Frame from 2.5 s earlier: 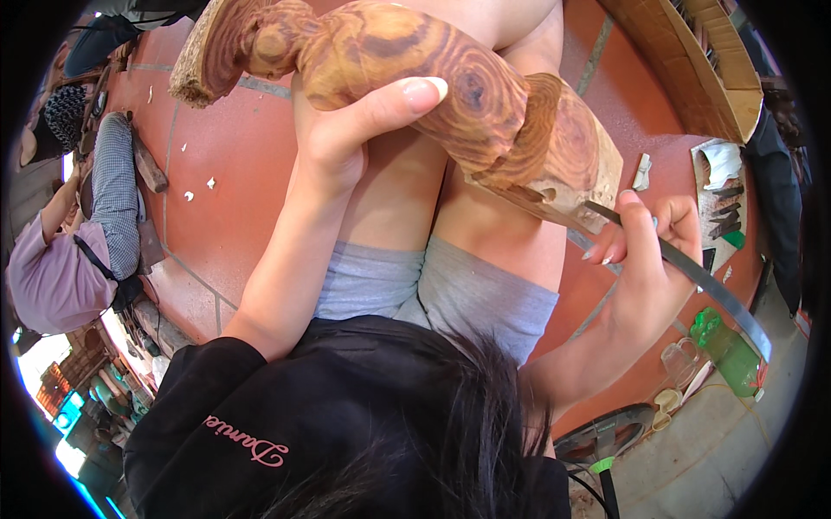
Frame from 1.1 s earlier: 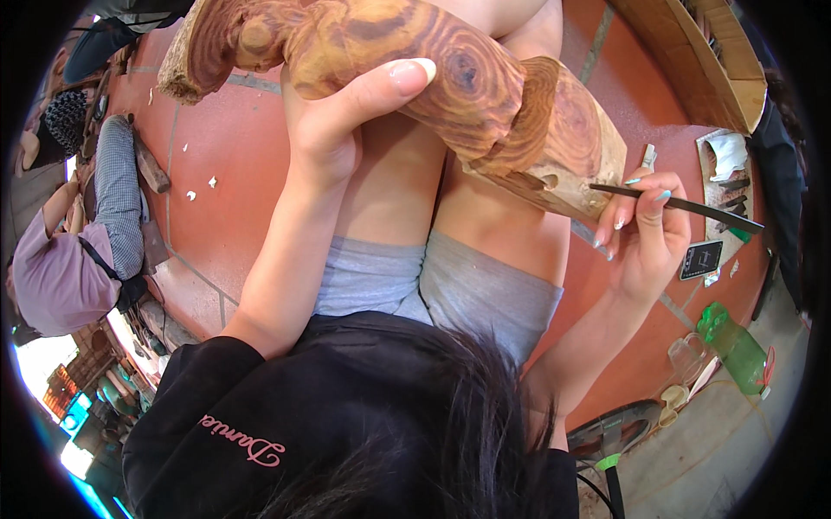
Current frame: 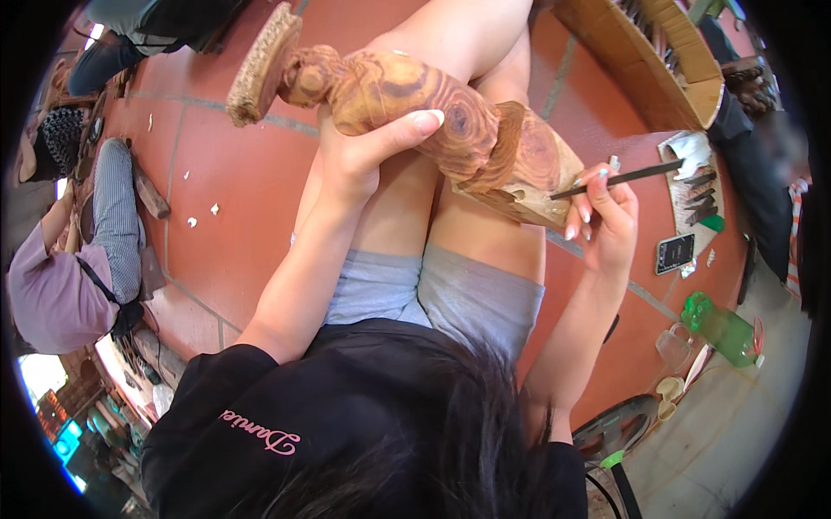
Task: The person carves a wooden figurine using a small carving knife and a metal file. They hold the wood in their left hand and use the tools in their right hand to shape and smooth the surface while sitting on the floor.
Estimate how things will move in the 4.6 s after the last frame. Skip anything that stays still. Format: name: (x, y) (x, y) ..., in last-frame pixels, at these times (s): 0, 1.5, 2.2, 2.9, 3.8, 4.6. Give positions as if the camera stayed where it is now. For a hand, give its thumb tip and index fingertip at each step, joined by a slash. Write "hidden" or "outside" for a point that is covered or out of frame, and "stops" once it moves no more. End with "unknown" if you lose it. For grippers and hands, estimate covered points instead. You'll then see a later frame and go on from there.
carved wooden figurine: (415, 104) (406, 121) (419, 111) (407, 108) (403, 102) (403, 101)
flat metal carving blade: (619, 179) (621, 295) (620, 272) (622, 251) (592, 261) (599, 251)
left hand: (431, 114)/(425, 83) (416, 123)/(410, 94) (403, 126)/(387, 58) (399, 123)/(387, 62) (436, 134)/(431, 89) (436, 135)/(431, 61)
right hand: (603, 171)/(584, 186) (636, 261)/(638, 205) (631, 228)/(621, 180) (615, 197)/(591, 166) (563, 201)/(587, 194) (563, 203)/(591, 189)

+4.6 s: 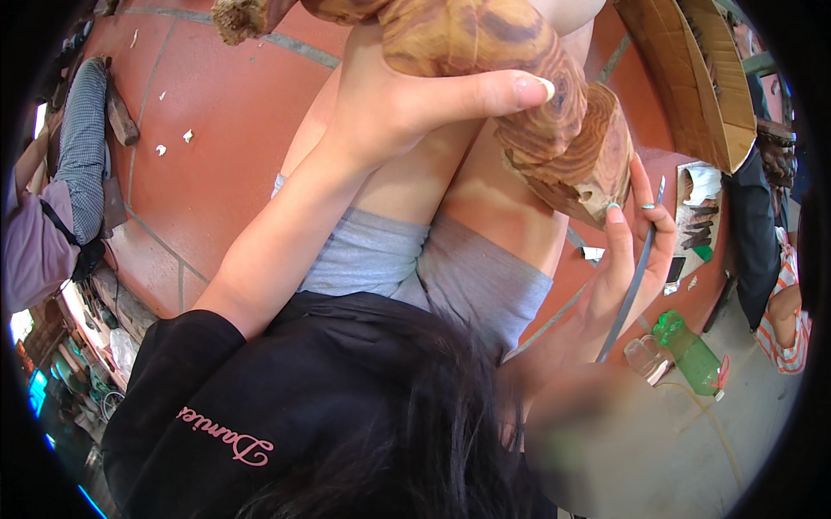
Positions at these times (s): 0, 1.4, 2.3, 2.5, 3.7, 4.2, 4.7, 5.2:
carved wooden figurine: (474, 39) (493, 46) (488, 44) (488, 43) (496, 50) (508, 51) (492, 42) (493, 44)
flat metal carving blade: (639, 272) (707, 297) (704, 243) (700, 234) (711, 284) (644, 281) (647, 281) (652, 269)
left hand: (531, 96)/(542, 5) (535, 93)/(538, 14) (544, 100)/(545, 11) (540, 98)/(542, 14) (519, 94)/(530, 42) (509, 76)/(507, 1) (477, 57)/outside (483, 63)/outside
right hand: (614, 210)/(646, 206) (729, 270)/(726, 256) (727, 225)/(687, 149) (726, 218)/(677, 144) (741, 287)/(717, 204) (637, 251)/(642, 234) (635, 242)/(631, 231) (642, 238)/(632, 227)

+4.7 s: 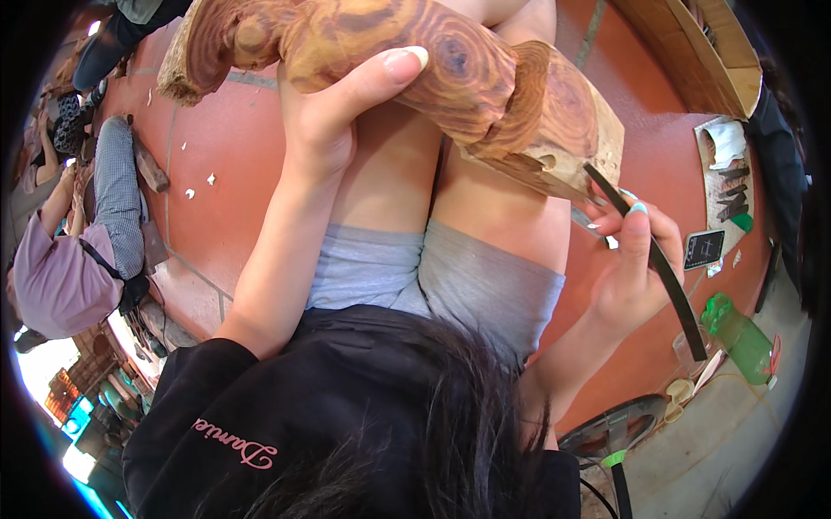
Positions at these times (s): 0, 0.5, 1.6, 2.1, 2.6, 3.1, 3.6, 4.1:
flat metal carving blade: (658, 257) (663, 241) (671, 181) (685, 207) (658, 289) (655, 289) (681, 294) (638, 296)
left hand: (377, 59)/outside (384, 62)/(379, 1) (394, 63)/outside (396, 61)/outside (415, 73)/(405, 10) (420, 70)/(413, 8) (428, 71)/(423, 17) (423, 59)/(422, 8)
right hand: (634, 211)/(629, 200) (644, 206)/(631, 196) (648, 173)/(632, 176) (670, 176)/(653, 172) (637, 216)/(640, 226) (628, 209)/(633, 218) (625, 189)/(629, 213) (624, 199)/(617, 226)

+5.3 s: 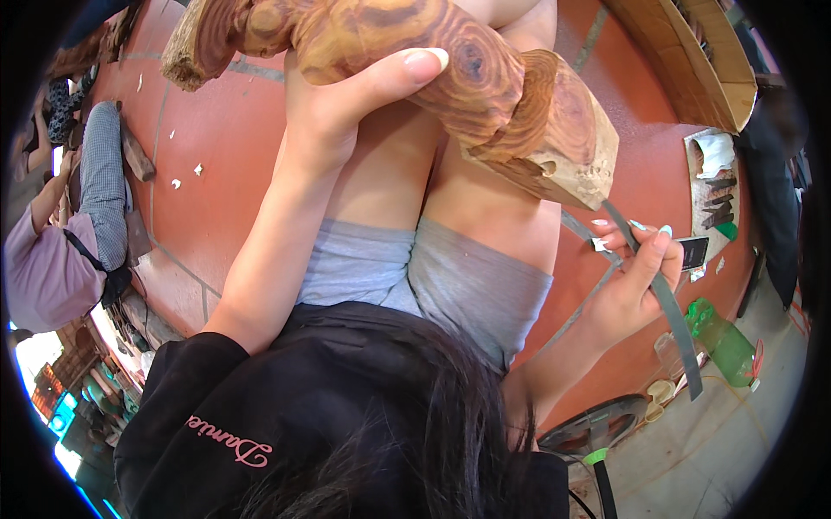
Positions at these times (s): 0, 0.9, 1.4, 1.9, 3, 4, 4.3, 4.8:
carved wooden figurine: (409, 36) (409, 55) (405, 54) (403, 51) (401, 50) (405, 53) stops
flat metal carving blade: (662, 291) (650, 296) (647, 282) (639, 271) (647, 274) (648, 284) (632, 314) (633, 312)
left hand: (412, 58)/(408, 11) (392, 89)/outside (385, 89)/outside (386, 84)/outside (417, 89)/outside (420, 88)/outside (424, 75)/(412, 39) (429, 96)/(428, 30)
right hand: (665, 233)/(639, 236) (643, 251)/(625, 230) (658, 240)/(624, 227) (655, 238)/(620, 224) (657, 242)/(624, 227) (657, 240)/(627, 231) (622, 227)/(616, 230) (626, 240)/(621, 232)

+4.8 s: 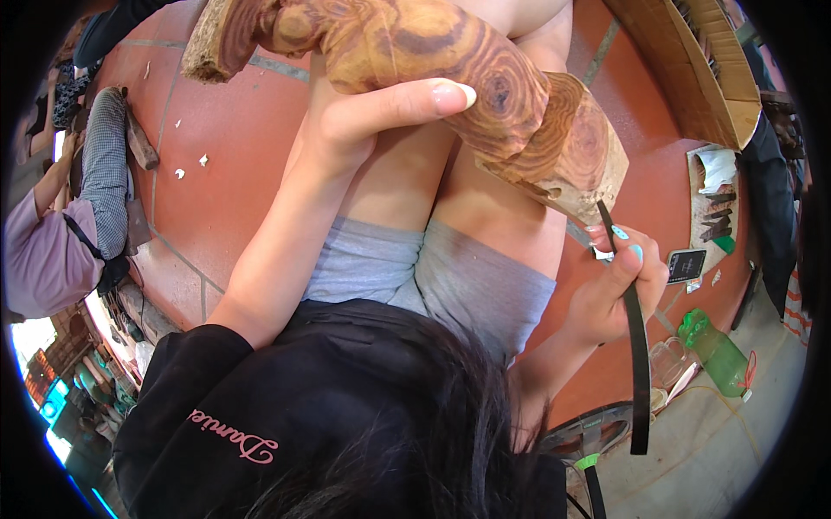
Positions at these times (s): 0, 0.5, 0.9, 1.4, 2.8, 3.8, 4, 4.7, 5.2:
flat metal carving blade: (635, 318) (654, 307) (656, 290) (653, 310) (656, 290) (650, 301) (653, 291) (663, 279) (660, 294)
left hand: (455, 102)/(455, 37) (457, 96)/(457, 35) (464, 103)/outside (459, 90)/(445, 6) (459, 97)/(467, 62) (465, 104)/(472, 56) (470, 85)/(467, 36) (461, 94)/(449, 1) (440, 81)/outside
right hand: (631, 249)/(626, 242) (647, 237)/(630, 237) (666, 231)/(630, 234) (649, 225)/(627, 241) (661, 223)/(631, 236) (660, 239)/(631, 237) (663, 235)/(630, 230) (666, 226)/(633, 232) (666, 228)/(633, 234)

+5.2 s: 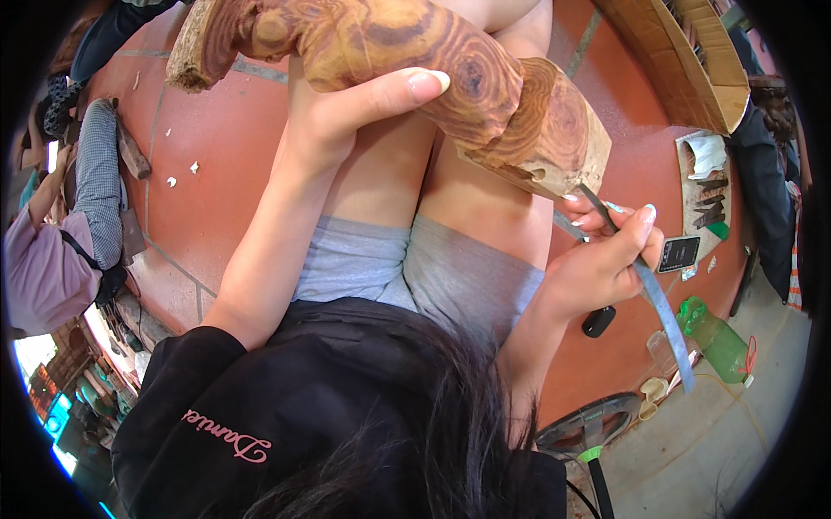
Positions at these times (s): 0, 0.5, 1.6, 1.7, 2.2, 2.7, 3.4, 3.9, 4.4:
carved wooden figurine: (410, 49) (413, 51) (416, 46) (413, 45) (416, 47) (407, 49) (435, 62) (423, 57) (412, 52)
flat metal carving blade: (649, 279) (621, 297) (592, 304) (610, 302) (596, 299) (621, 303) (591, 266) (598, 269) (608, 265)
left hand: (410, 77)/outside (432, 90)/(442, 28) (432, 77)/outside (426, 75)/outside (429, 75)/outside (435, 85)/(410, 18) (450, 81)/(413, 4) (430, 76)/(411, 12) (406, 70)/outside
right hand: (652, 211)/(617, 220) (633, 227)/(609, 232) (606, 215)/(602, 225) (620, 225)/(611, 227) (596, 242)/(595, 220) (618, 268)/(625, 221) (585, 194)/(599, 183) (582, 193)/(594, 178) (583, 192)/(602, 173)

